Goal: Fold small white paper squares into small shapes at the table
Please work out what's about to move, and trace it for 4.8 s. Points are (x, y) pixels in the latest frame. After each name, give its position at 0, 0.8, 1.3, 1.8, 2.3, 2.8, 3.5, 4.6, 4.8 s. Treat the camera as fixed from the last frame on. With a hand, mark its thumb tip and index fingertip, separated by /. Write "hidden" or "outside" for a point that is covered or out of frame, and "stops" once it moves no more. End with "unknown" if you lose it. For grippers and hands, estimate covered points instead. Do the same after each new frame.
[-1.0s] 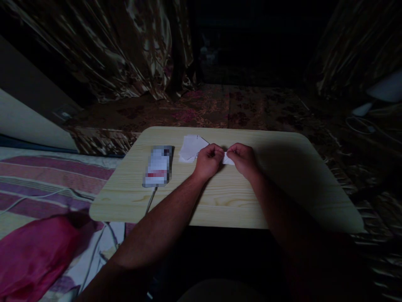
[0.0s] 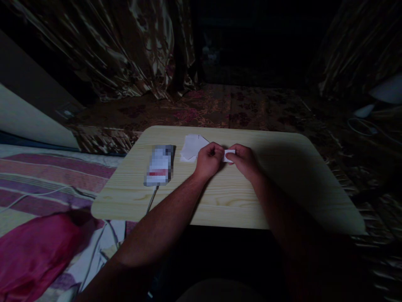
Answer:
small folded white paper: (229, 156) (229, 155) (228, 155) (227, 149) (227, 153) (224, 150) (224, 149) stops
right hand: (227, 156)/(228, 154) (227, 157)/(228, 157) (226, 157)/(227, 157) (229, 151)/(230, 150) (230, 149)/(230, 151) (232, 147)/(233, 147) (228, 152)/(231, 149) (229, 153)/(226, 154) (229, 153)/(226, 154)

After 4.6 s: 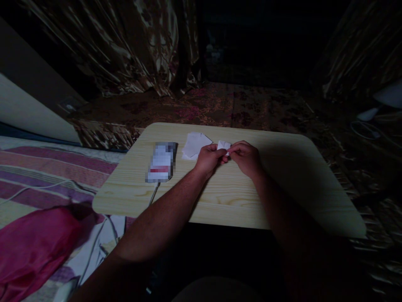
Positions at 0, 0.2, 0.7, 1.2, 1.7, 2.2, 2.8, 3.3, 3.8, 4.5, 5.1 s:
left hand: (228, 151)/(226, 152) (229, 150)/(226, 152) (228, 150)/(226, 151) (230, 150)/(227, 151) (230, 155)/(226, 148) (229, 155)/(225, 147) (230, 156)/(225, 148) (231, 158)/(226, 148) stops
right hand: (232, 152)/(228, 153) (232, 152)/(228, 152) (232, 147)/(233, 150) (231, 151)/(232, 154) (231, 152)/(232, 154) stops

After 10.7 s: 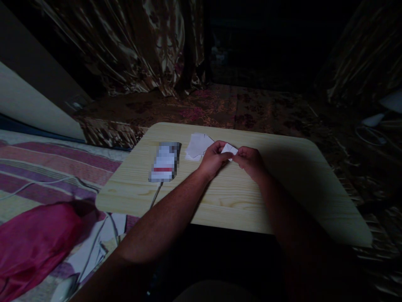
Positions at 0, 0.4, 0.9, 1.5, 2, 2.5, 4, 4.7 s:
left hand: (234, 155)/(230, 149) (235, 154)/(229, 149) (235, 156)/(230, 149) (235, 154)/(230, 149) (232, 149)/(229, 149) (229, 147)/(226, 150) (232, 152)/(229, 147) (232, 153)/(229, 153)
right hand: (233, 158)/(237, 159) (233, 158)/(237, 160) (232, 159)/(236, 161) (232, 158)/(238, 161) (234, 156)/(238, 159) (235, 155)/(238, 157) (236, 152)/(239, 147) (234, 153)/(236, 149)

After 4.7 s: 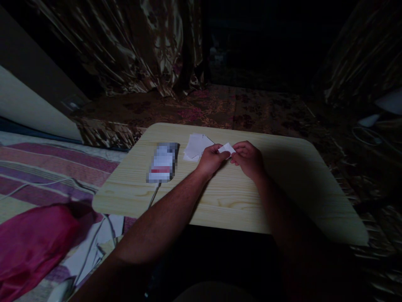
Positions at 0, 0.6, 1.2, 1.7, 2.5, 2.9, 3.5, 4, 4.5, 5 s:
small folded white paper: (227, 149) (225, 150) (228, 155) (229, 166) (229, 173) (229, 174) (232, 172) (232, 172) (234, 171) (233, 168)
left hand: (230, 154)/(227, 154) (231, 154)/(228, 153) (230, 153)/(227, 156) (231, 164)/(230, 163) (230, 170)/(230, 170) (231, 171)/(230, 171) (232, 169)/(230, 168) (233, 170)/(231, 168) (234, 169)/(233, 168) (236, 166)/(232, 166)
right hand: (232, 154)/(234, 149) (234, 153)/(232, 151) (234, 154)/(233, 155) (235, 162)/(234, 162) (234, 167)/(234, 168) (233, 168)/(234, 168) (233, 164)/(234, 164) (233, 164)/(233, 163) (234, 164)/(234, 163) (235, 162)/(234, 159)

